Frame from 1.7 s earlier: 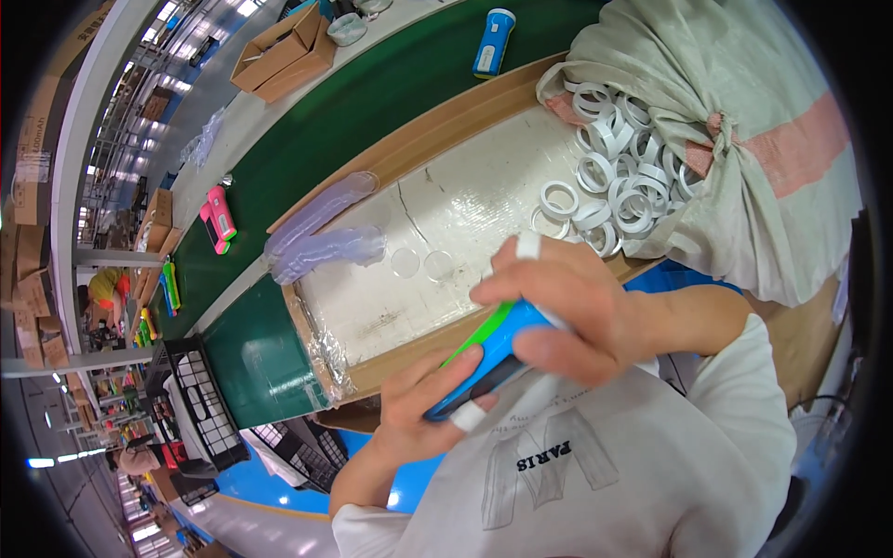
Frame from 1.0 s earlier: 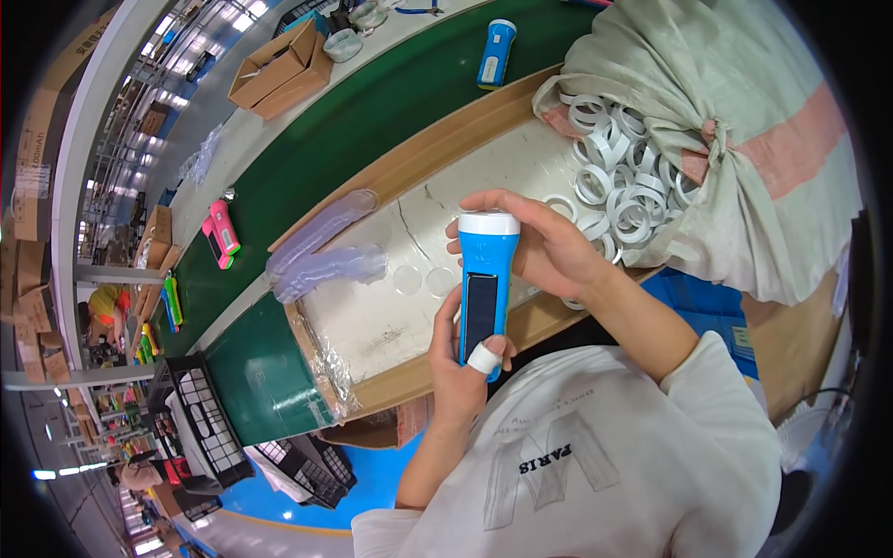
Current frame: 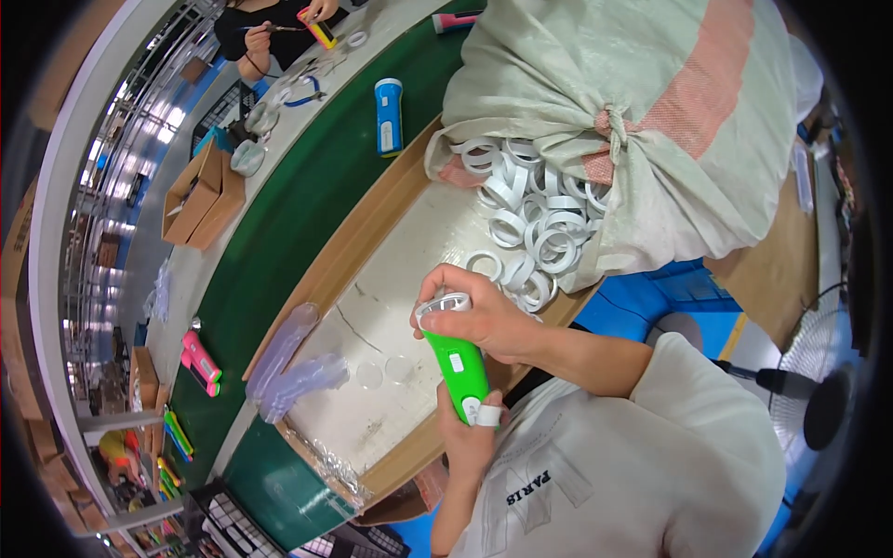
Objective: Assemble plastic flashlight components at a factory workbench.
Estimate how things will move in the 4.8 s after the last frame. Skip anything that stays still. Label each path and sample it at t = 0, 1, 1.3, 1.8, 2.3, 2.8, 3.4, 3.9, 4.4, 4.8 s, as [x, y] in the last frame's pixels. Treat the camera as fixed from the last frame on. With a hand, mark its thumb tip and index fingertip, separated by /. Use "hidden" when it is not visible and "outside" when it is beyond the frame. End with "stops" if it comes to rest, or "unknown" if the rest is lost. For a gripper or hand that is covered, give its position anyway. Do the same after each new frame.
blue and green flashlight: [458, 359] [367, 151] stops
pink and green flashlight: [202, 357] [202, 357] [202, 357] [202, 357] [202, 357] [202, 357] [212, 332] [198, 312] [327, 326] [330, 326]
white plastic ring: [442, 307] [329, 170] stops
white plastic ring: [483, 266] [402, 283] [389, 301] [400, 276] [396, 288] [398, 261] [404, 263] [397, 270] [385, 250] [381, 254]
clear round lens: hidden hidden hidden [318, 294] [216, 336] [396, 262] [402, 263] [396, 270] [385, 250] hidden
left hand: [500, 395]/[477, 378] [374, 339]/[358, 313] [324, 324]/[319, 318] [302, 307]/[299, 294] [216, 338]/[215, 338] [340, 272]/[336, 269] [231, 353]/[215, 357] [207, 316]/[215, 311] [350, 386]/[305, 343] [340, 383]/[298, 343]
right hand: [427, 324]/[421, 303] [415, 305]/[401, 284] [402, 324]/[383, 292] [404, 247]/[407, 268] [394, 260]/[396, 275] [405, 227]/[386, 259] [412, 228]/[392, 262] [404, 234]/[397, 267] [394, 210]/[367, 246] [393, 214]/[364, 247]

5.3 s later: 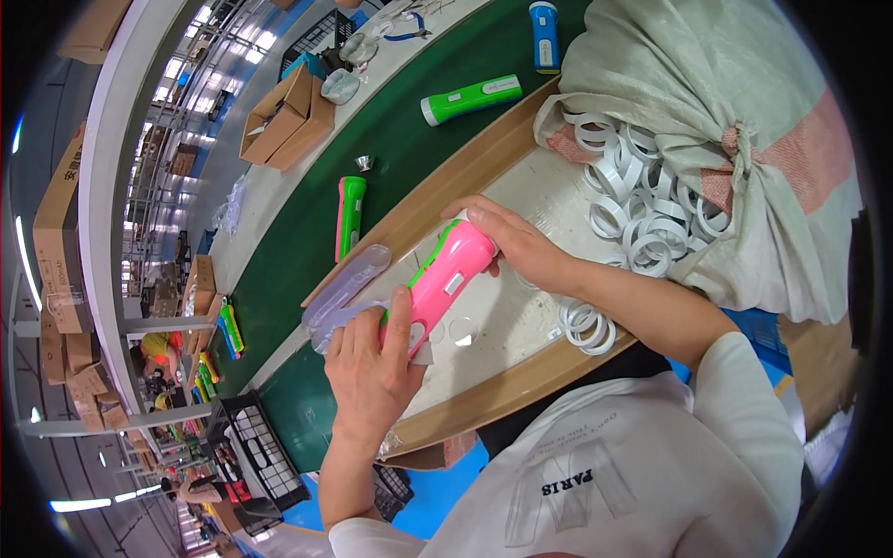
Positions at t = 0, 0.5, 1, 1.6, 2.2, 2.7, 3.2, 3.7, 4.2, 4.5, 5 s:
pink and green flashlight: [444, 283] [453, 289] [468, 324] [479, 352] [495, 431] [497, 377] [528, 393] [483, 361] [405, 141] stops
white plastic ring: [479, 227] [487, 250] [502, 272] [509, 267] [522, 320] [529, 294] [546, 309] [505, 271] [343, 169] stops
white plastic ring: hidden hidden [533, 270] [533, 270] [533, 270] [533, 270] [533, 270] [533, 270] [510, 269] [485, 264] [486, 263]
clear round lens: hidden hidden hidden hidden [503, 341] [518, 312] [538, 317] hidden hidden hidden hidden
left hand: [416, 343]/[403, 293] [426, 335]/[427, 295] [433, 367]/[435, 325] [478, 371]/[462, 328] [520, 449]/[539, 409] [533, 387]/[498, 357] [546, 418]/[539, 379] [475, 374]/[496, 354] [427, 301]/[409, 277] [454, 329]/[454, 307] [460, 318]/[456, 303]
right hand: [470, 215]/[446, 223] [470, 220]/[454, 245] [472, 256]/[457, 284] [490, 242]/[466, 267] [511, 353]/[499, 331] [503, 321]/[506, 297] [545, 339]/[544, 318] [539, 282]/[533, 263] [522, 296]/[513, 270] [496, 287]/[475, 249] [497, 285]/[469, 241]

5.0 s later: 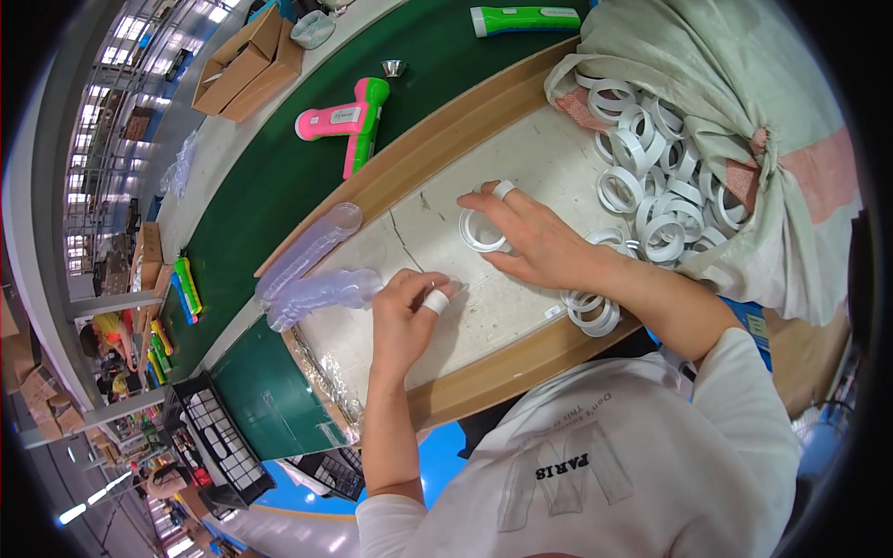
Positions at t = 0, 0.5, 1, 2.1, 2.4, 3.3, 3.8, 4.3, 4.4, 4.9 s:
pink and green flashlight: [366, 128] [376, 110] [389, 119] [528, 436] [514, 369] [538, 415] [494, 332] [521, 361] [533, 379] [589, 478]
white plastic ring: [483, 229] [479, 228] [503, 169] [535, 247] [546, 278] [524, 270] [514, 266] [526, 283] [526, 306] [597, 365]
clear round lens: [452, 293] [481, 225] [516, 164] hidden hidden hidden hidden [539, 296] [537, 318] [562, 299]
left hand: [446, 292]/[441, 274] [356, 156]/[342, 148] [340, 154]/[354, 145] [459, 406]/[444, 343] [459, 366]/[462, 324] [497, 408]/[493, 357] [481, 356]/[457, 323] [520, 376]/[481, 338] [543, 395]/[505, 343] [544, 500]/[600, 437]
right hand: [492, 255]/[466, 202] [489, 263]/[457, 198] [495, 205]/[500, 137] [531, 403]/[517, 342] [552, 278]/[514, 254] [567, 395]/[544, 369] [482, 211]/[458, 258] [526, 307]/[493, 245] [524, 317]/[490, 262] [629, 372]/[593, 354]

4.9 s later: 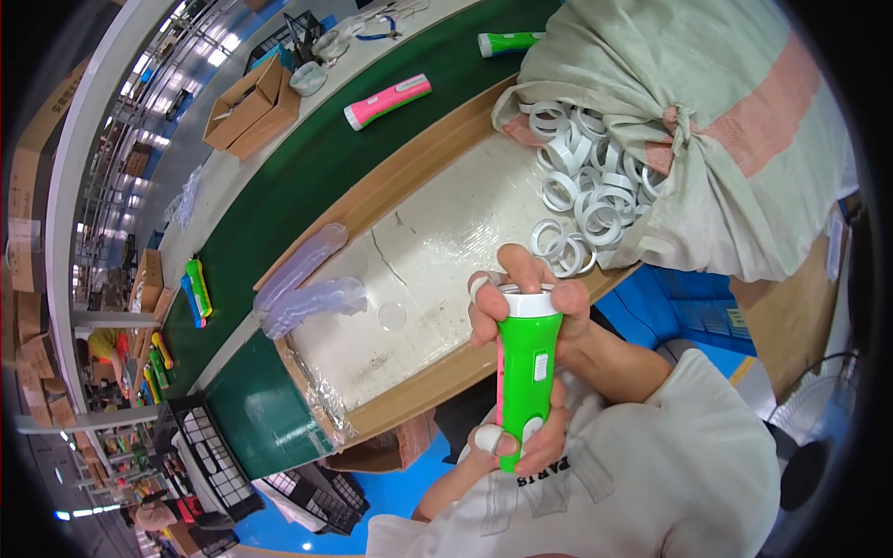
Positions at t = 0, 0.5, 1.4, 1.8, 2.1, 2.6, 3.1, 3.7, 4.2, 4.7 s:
pink and green flashlight: [526, 377] [495, 316] [504, 325] [538, 359] [536, 380] [515, 344] [468, 332] [504, 336] [402, 211] [409, 103]
white plastic ring: [530, 300] [499, 263] [505, 272] [545, 301] [544, 310] [526, 290] [483, 263] [515, 278] [403, 158] [372, 99]
clear round lens: [492, 252] [508, 244] [509, 258] [542, 283] [538, 288] [535, 270] [523, 262] [510, 254] hidden hidden
left hand: [510, 453]/[559, 391] [517, 353]/[481, 310] [540, 368]/[487, 314] [562, 416]/[532, 342] [525, 430]/[555, 369] [537, 389]/[505, 325] [436, 340]/[489, 321] [519, 385]/[492, 317] [425, 247]/[386, 209] [362, 279]/[358, 255]
right hand: [556, 299]/[528, 295] [522, 231]/[494, 234] [513, 267]/[486, 242] [560, 300]/[534, 281] [574, 293]/[533, 285] [543, 287]/[530, 269] [519, 227]/[491, 236] [509, 266]/[486, 245] [538, 209]/[542, 177] [517, 233]/[529, 200]

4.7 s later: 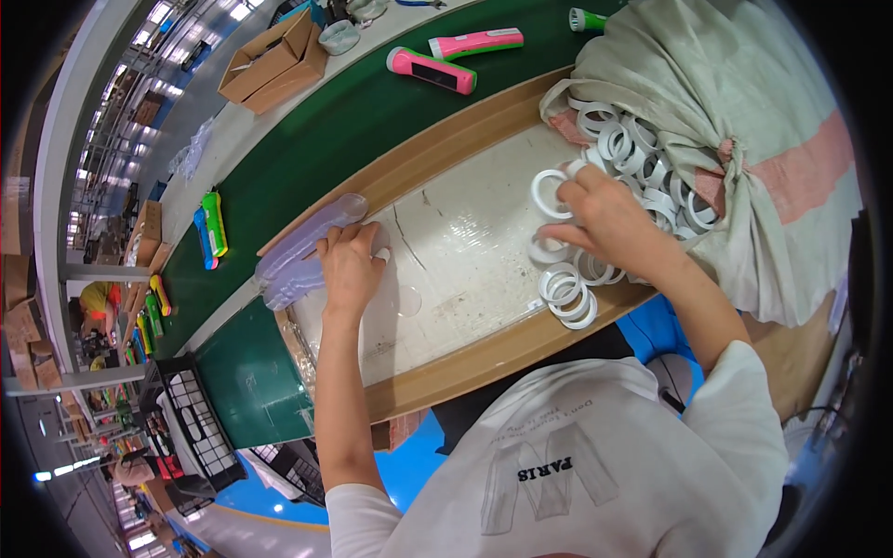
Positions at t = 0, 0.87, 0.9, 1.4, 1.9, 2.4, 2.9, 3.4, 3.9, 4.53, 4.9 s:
yellow and green flashlight: [215, 225] [215, 225] [208, 218] [239, 178] [369, 300] [462, 317] [509, 356] [505, 349] [507, 289] [512, 318] [551, 382]
white plastic ring: [554, 194] [455, 241] [450, 240] [456, 220] [475, 230] [509, 234] [539, 298] hidden hidden [519, 246] [560, 287]
clear round lens: hidden [455, 241] [451, 240] [460, 222] [475, 230] hidden hidden hidden hidden [524, 239] [535, 246]
left hand: [375, 256]/[373, 230] [247, 228]/[231, 220] [230, 236]/[213, 230] [234, 213]/[242, 206] [343, 381]/[328, 315] [391, 361]/[404, 335] [429, 387]/[430, 340] [462, 388]/[453, 327] [473, 330]/[460, 279] [517, 358]/[482, 310] [550, 426]/[554, 374]
right hand: [554, 233]/[571, 202] [475, 202]/[432, 234] [471, 202]/[427, 235] [483, 190]/[457, 219] [499, 192]/[463, 215] [536, 202]/[493, 219] [548, 302]/[503, 264] [543, 302]/[497, 279] [522, 204]/[505, 229] [533, 249]/[498, 224] [586, 287]/[556, 276]

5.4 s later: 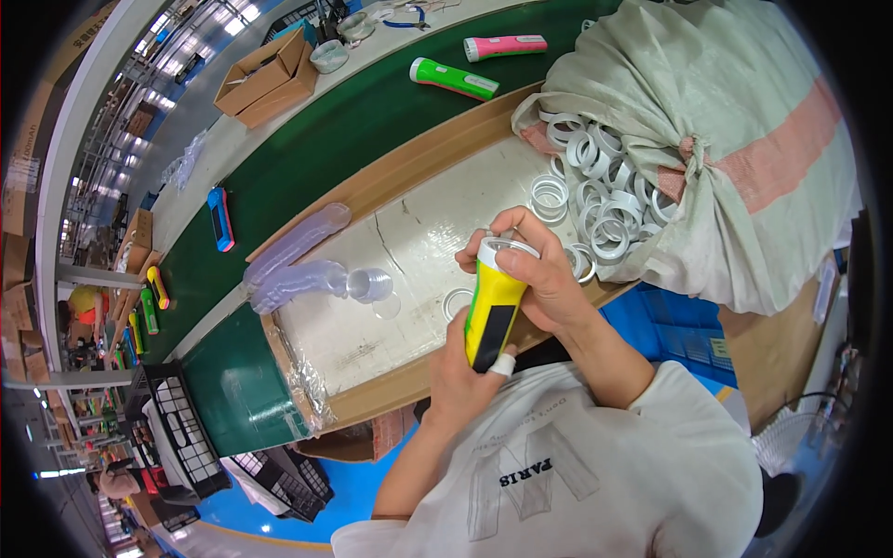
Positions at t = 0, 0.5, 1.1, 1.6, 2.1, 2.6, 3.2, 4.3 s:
yellow and green flashlight: [495, 304] [499, 297] [374, 122] [408, 52] [409, 64] [296, 193] [415, 302] [494, 277]
white plastic ring: [509, 254] [521, 250] [348, 81] [380, 40] [385, 49] [260, 170] [377, 253] [504, 224]
white plastic ring: hidden hidden [540, 198] [478, 228] stops
clear round lens: [511, 247] hidden hidden hidden hidden [294, 156] [452, 198] [513, 210]
left hand: [510, 350]/[474, 307] [501, 339]/[471, 292] [414, 202]/[385, 176] [466, 239]/[468, 211] [457, 235]/[446, 198] [388, 202]/[365, 193] [507, 322]/[469, 281] [514, 325]/[479, 278]
right hand: [503, 252]/[497, 229] [509, 247]/[516, 241] [526, 225]/[534, 204] [457, 146]/[454, 128] [428, 72]/[439, 58] [400, 182]/[389, 148] [485, 216]/[440, 173] [534, 191]/[495, 181]

